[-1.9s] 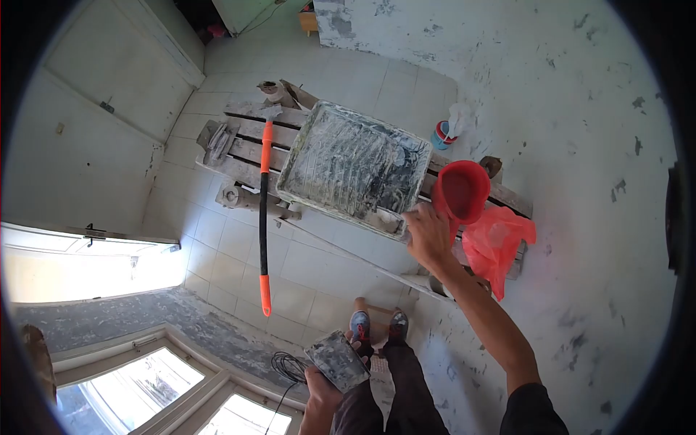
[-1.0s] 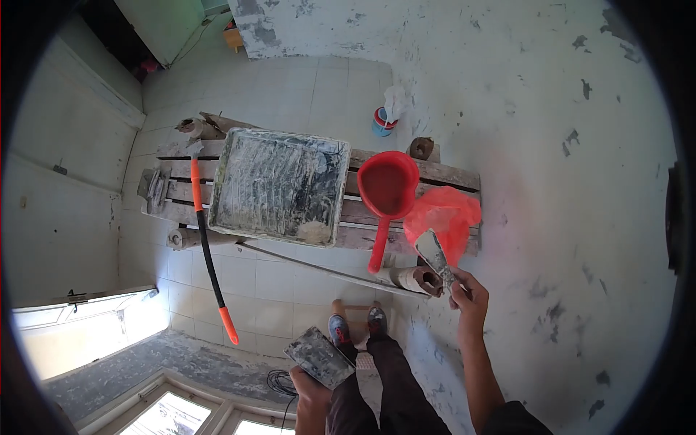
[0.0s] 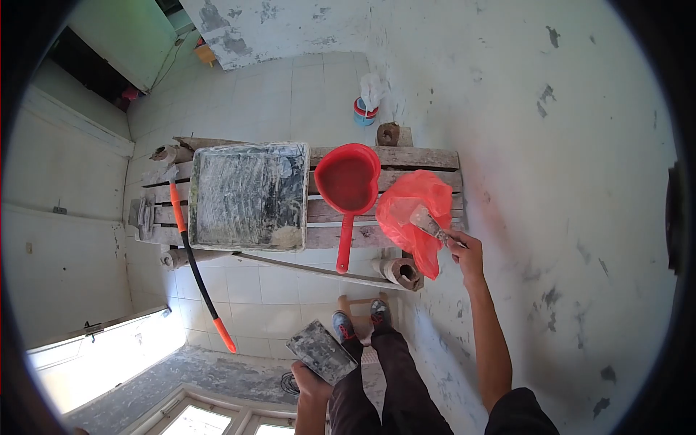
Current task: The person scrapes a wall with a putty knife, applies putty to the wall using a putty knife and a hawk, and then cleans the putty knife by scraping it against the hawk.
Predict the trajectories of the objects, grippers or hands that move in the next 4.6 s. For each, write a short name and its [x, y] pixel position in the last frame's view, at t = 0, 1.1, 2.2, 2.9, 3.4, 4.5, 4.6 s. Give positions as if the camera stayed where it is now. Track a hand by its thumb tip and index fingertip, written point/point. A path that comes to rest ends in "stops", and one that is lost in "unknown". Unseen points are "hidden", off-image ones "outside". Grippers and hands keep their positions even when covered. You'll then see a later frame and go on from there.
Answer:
metal putty knife: [433, 227] [289, 233] [291, 239] [367, 227] [360, 219] [335, 251] [332, 252]
rectangular plastering hawk: [322, 352] [298, 359] [252, 301] [274, 305] [291, 325] [275, 324] [273, 323]
red plastic water scoop: [348, 178] [348, 178] [348, 178] [348, 178] [347, 178] [315, 210] [313, 211]
left hand: [305, 353]/[316, 340] [284, 361]/[291, 349] [234, 304]/[239, 292] [255, 307]/[263, 295] [280, 327]/[282, 316] [264, 329]/[265, 313] [257, 325]/[264, 313]
right hand: [448, 241]/[444, 233] [312, 244]/[301, 230] [313, 252]/[298, 239] [354, 239]/[363, 240] [332, 236]/[342, 232] [324, 279]/[334, 274] [323, 279]/[333, 275]

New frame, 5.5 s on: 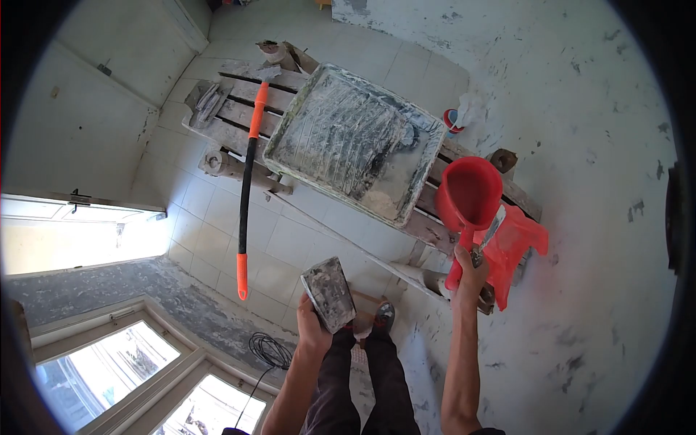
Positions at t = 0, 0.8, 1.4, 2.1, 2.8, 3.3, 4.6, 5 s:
metal putty knife: [487, 237] [497, 284] [490, 268] [417, 144] [406, 174] [397, 194] stops
rectangular plastering hawk: [328, 295] [438, 230] [432, 227] stops
left hand: [311, 290]/[326, 279] [433, 226]/[428, 229] [343, 216]/[325, 222] [313, 178]/[320, 180] stops
right hand: [460, 247]/[460, 249] [475, 286]/[477, 276] [488, 288]/[484, 282] [440, 146]/[436, 134] [420, 174]/[413, 171] [409, 188]/[406, 187] stops

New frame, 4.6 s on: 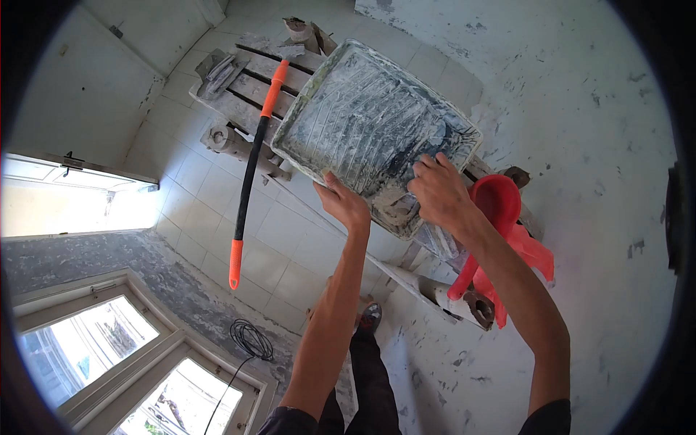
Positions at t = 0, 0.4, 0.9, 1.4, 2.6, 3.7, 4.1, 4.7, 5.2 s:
metal putty knife: [409, 196] [413, 198] [407, 216] [403, 204] [425, 170] [413, 205] [419, 197] [415, 199] [419, 192]
right hand: [427, 196]/[424, 190] [429, 199]/[428, 195] [414, 227]/[415, 227] [416, 216]/[416, 216] [442, 167]/[436, 163] [428, 197]/[425, 197] [435, 193]/[431, 192] stops

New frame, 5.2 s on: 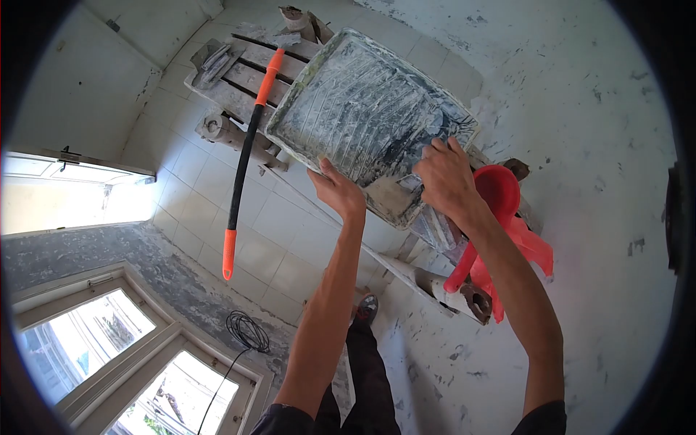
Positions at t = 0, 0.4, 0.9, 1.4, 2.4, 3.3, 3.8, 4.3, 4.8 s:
metal putty knife: [415, 181] [409, 193] [413, 185] [406, 179] [400, 190] [400, 191] [405, 179] [407, 182] [395, 189]
right hand: [428, 183]/[425, 180] [426, 189]/[422, 186] [426, 191]/[424, 185] [421, 182]/[420, 180] [416, 182]/[413, 180] [416, 184]/[414, 180] [418, 180]/[416, 175] [421, 176]/[419, 175] [410, 177]/[408, 179]

